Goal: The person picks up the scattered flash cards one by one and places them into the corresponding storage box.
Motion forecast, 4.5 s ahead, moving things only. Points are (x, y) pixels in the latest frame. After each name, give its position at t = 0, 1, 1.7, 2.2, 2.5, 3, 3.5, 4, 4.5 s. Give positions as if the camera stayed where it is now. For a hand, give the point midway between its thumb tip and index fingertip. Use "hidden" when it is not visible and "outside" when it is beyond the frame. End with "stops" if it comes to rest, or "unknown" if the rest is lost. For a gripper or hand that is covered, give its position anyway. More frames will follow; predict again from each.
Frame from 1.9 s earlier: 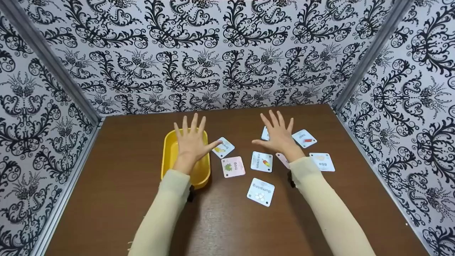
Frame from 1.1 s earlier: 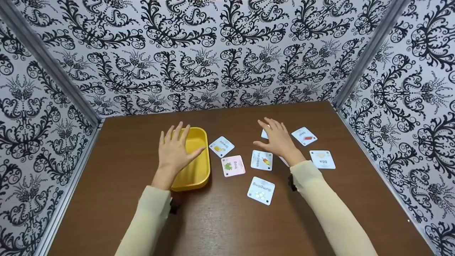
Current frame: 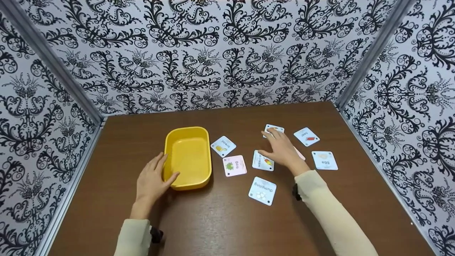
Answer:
right hand: (262, 143) (262, 148) (251, 157) (241, 164) (239, 165) (238, 165) (239, 165) (245, 160) (247, 160)

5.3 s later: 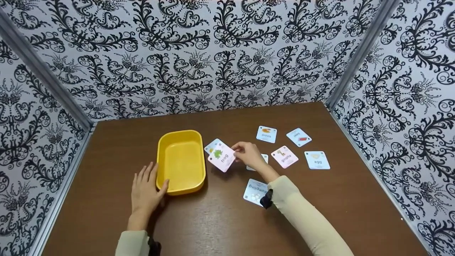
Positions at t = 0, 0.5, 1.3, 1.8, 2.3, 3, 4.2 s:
pink frog flash card: (222, 156) (214, 153) (195, 161) (191, 165) (187, 178) stops
right hand: (234, 154) (225, 151) (207, 159) (201, 163) (202, 165) (207, 164) (236, 169)

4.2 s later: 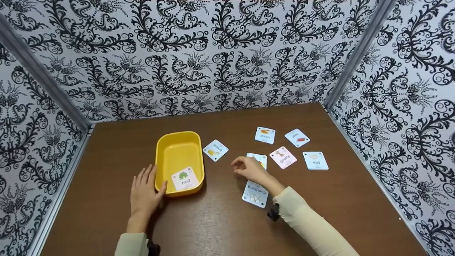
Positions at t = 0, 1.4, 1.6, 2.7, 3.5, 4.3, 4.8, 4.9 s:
light blue dumpling flash card: (256, 194) (255, 194) (254, 194) (259, 191) (257, 190) (237, 179) (219, 171) (215, 170)
right hand: (235, 170) (256, 191) (255, 191) (260, 192) (261, 183) (246, 174) (228, 167) (225, 166)

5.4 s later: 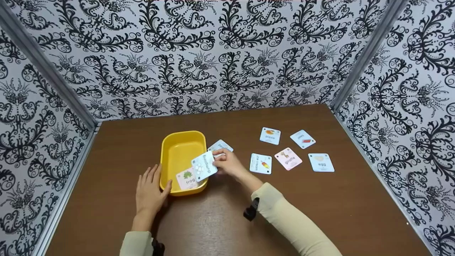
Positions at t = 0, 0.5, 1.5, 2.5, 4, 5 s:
light blue dumpling flash card: (205, 166) (196, 174) (192, 178) stops
right hand: (214, 162) (207, 166) (218, 167) (256, 165) (269, 167) (266, 170)

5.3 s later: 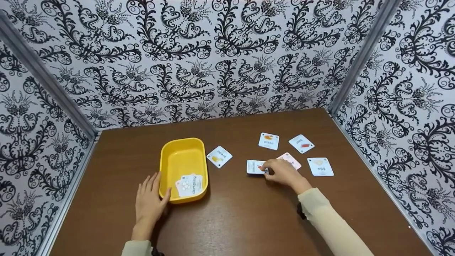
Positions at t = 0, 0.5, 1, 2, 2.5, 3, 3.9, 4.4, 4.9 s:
light blue ice cream flash card: (257, 167) (256, 166) (256, 163) (220, 160) (202, 167) (194, 178) (195, 181) (192, 184) (192, 184)
right hand: (264, 174) (265, 168) (266, 163) (232, 158) (213, 164) (202, 174) (207, 171) (222, 168) (243, 165)

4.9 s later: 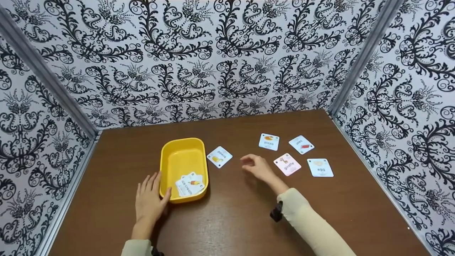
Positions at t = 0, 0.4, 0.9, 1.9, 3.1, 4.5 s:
pink giraffe flash card: (287, 164) (287, 164) (287, 164) (285, 164) (285, 164) (260, 167)
right hand: (243, 166) (260, 164) (278, 163) (289, 169) (291, 168) (271, 167)

